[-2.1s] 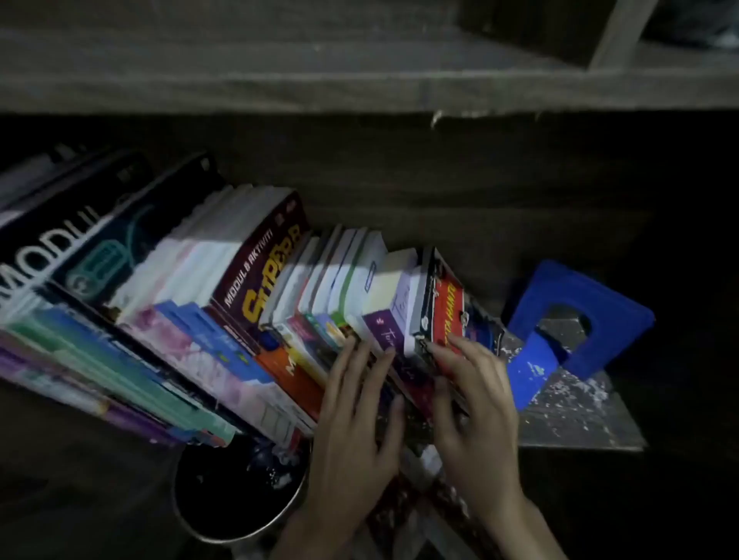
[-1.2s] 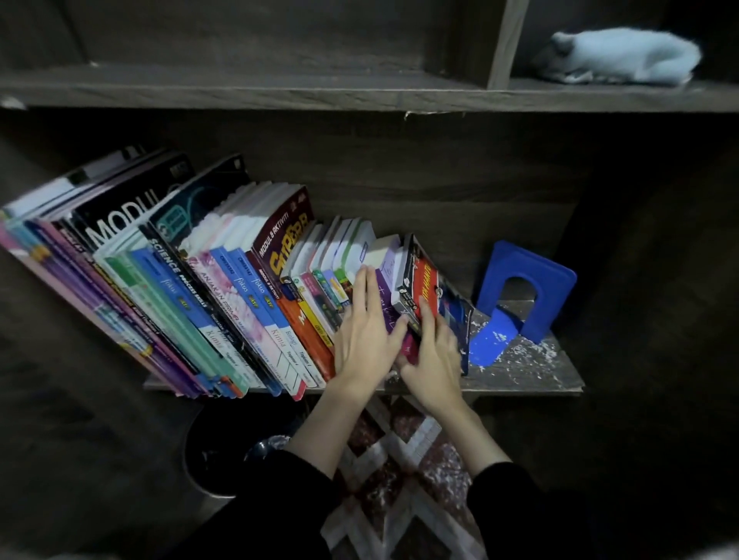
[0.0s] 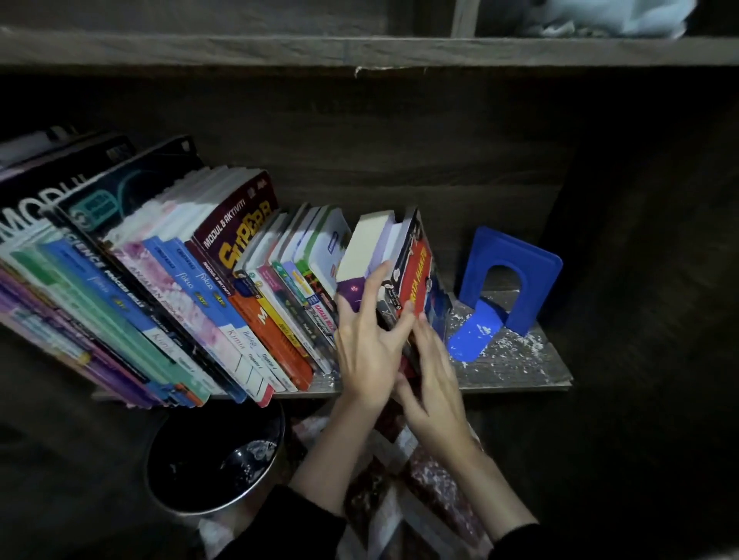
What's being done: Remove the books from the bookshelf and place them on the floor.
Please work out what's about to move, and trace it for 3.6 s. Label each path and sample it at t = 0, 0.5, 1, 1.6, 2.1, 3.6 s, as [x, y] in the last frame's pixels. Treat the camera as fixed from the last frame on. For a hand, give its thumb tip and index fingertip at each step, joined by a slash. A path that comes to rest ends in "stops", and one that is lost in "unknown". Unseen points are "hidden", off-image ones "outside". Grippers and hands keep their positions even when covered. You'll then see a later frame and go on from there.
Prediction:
book bunch with red Cerita Hantu cover: [395, 289] [402, 499] [436, 537] [440, 515] stops
book bunch with white printed front page: [321, 277] [321, 277] [321, 277] [321, 277] [321, 277] [349, 278]
left hand: [414, 300]/[389, 258] [314, 435]/[311, 363] [421, 537]/[410, 489] [428, 520]/[437, 485] [432, 529]/[426, 506] [370, 278]/[329, 232]
right hand: [393, 369]/[412, 312] [422, 455]/[428, 338] [437, 551]/[430, 491] [451, 548]/[447, 518] [434, 489]/[429, 481] [344, 350]/[360, 292]

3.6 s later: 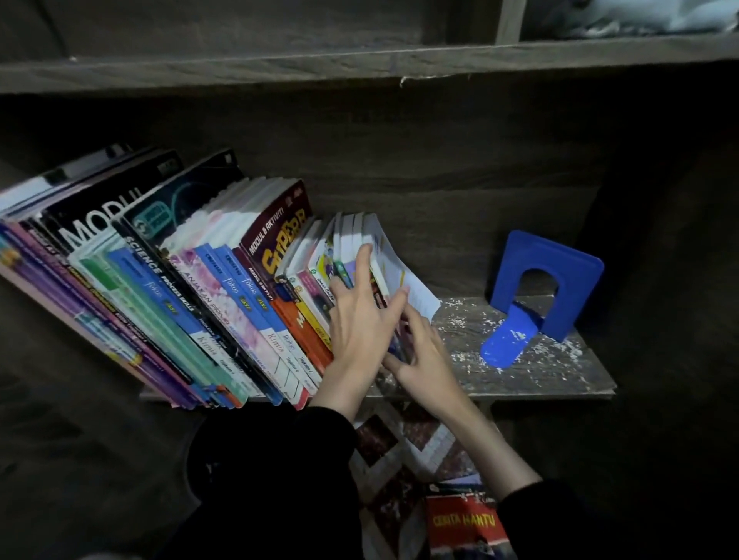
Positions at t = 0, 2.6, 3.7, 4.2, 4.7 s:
book bunch with white printed front page: [381, 283] [482, 544] [453, 527] stops
bunch of comics with yellow cover: [312, 289] [312, 289] [350, 274] [363, 281] [361, 327]
left hand: [405, 282]/[365, 237] [452, 511]/[443, 494] [352, 282]/[322, 232] [364, 273]/[347, 236] [328, 280]/[305, 251]
right hand: [379, 354]/[393, 297] [473, 529]/[463, 505] [339, 349]/[354, 278] [346, 355]/[368, 287] [379, 295]/[400, 240]

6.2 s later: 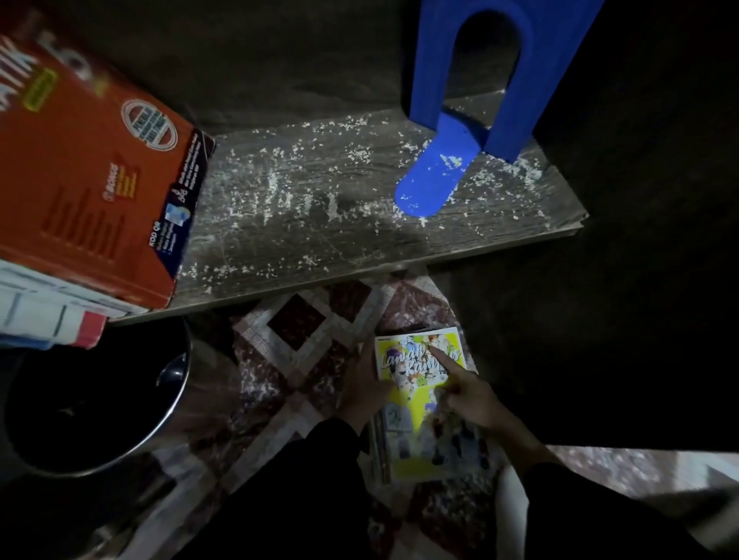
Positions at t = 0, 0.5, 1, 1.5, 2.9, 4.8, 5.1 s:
bunch of comics with yellow cover: [425, 404] outside stops
workbook bunch with orange Superb cover: [87, 179] [87, 179] [87, 179] [58, 94] [251, 411] [170, 508] [170, 508]
left hand: [398, 382]/[376, 335] [380, 384]/[374, 368] outside unknown
right hand: [443, 396]/[430, 341] [382, 368]/[369, 351] outside outside [131, 496]/[193, 157] [291, 397]/[280, 384] [62, 276]/outside

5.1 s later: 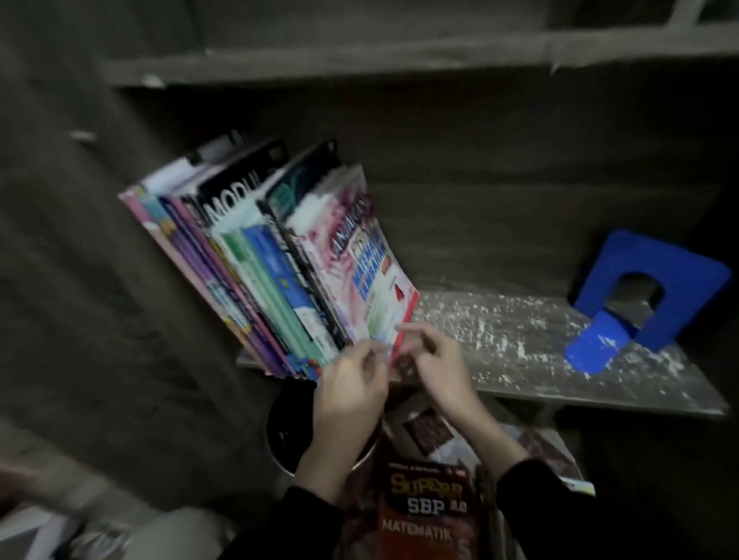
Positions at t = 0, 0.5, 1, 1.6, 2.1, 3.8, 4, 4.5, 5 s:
workbook bunch with pink Anjakan cover: [352, 260] [349, 261] [363, 254] [361, 273] [348, 286] [455, 546] [444, 516] [440, 496] [427, 498]
left hand: [382, 354]/[388, 346] [308, 254]/[271, 222] [375, 238]/[339, 166] [346, 259]/[318, 206] [324, 299]/[297, 261] [411, 523]/[420, 499] [426, 518]/[410, 479] [418, 488]/[404, 459] [431, 502]/[433, 499]
right hand: [413, 352]/[393, 330] [330, 328]/[346, 249] [350, 335]/[388, 248] [377, 328]/[395, 254] [377, 273]/[357, 245] [479, 532]/[466, 498] [469, 510]/[458, 489] [454, 485]/[454, 476] [464, 506]/[449, 477]

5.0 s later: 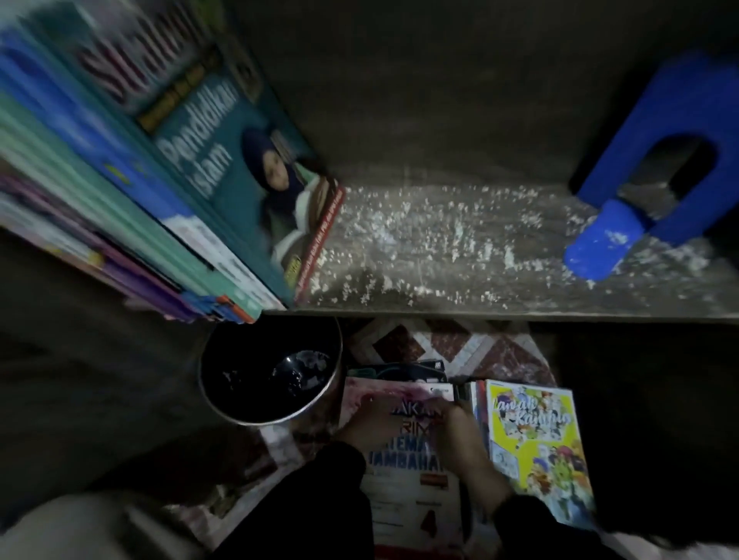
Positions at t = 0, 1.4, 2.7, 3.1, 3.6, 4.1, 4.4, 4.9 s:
workbook bunch with teal Strategi cover: [196, 162] [257, 157] [412, 517] [421, 515] [405, 480] [402, 458] [397, 442] [397, 442]
left hand: [400, 429]/[403, 425] [215, 44]/outside [328, 441]/[328, 392] [344, 428]/[331, 381] [386, 440]/[389, 398] [378, 419]/[374, 381] [381, 428]/[384, 405] [157, 247]/[135, 182]
right hand: [436, 431]/[419, 402] [244, 213]/[220, 100] [461, 527]/[436, 423] [447, 473]/[476, 394] [445, 461]/[446, 418] [425, 476]/[436, 414] [431, 453]/[433, 413] [244, 246]/[202, 210]

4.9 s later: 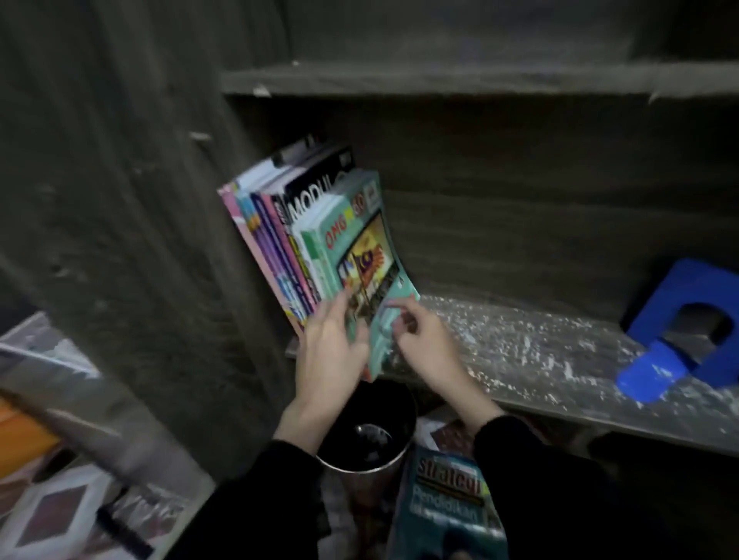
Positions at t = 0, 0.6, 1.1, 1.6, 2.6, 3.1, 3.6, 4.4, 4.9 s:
workbook bunch with green OMG cover: [358, 266] [369, 264] [379, 267] [426, 358] outside outside outside hidden hidden
workbook bunch with black Modul SPM cover: [306, 208] [306, 208] [306, 208] [306, 208] [306, 208] [306, 208] [306, 208] [325, 251] [338, 250]
left hand: [361, 322]/[356, 286] [347, 249]/[322, 208] [364, 256]/[355, 209] [403, 300]/[376, 234] [549, 548]/[565, 511] [547, 525]/[560, 498] [533, 515]/[526, 516] [284, 236]/[249, 170] [342, 220]/[323, 177]
right hand: [396, 328]/[377, 304] [349, 312]/[351, 257] [369, 348]/[368, 276] [462, 312]/[493, 253] outside/[642, 528] outside/[653, 521] [560, 514]/[564, 508] [330, 300]/[315, 264] [335, 293]/[347, 219]

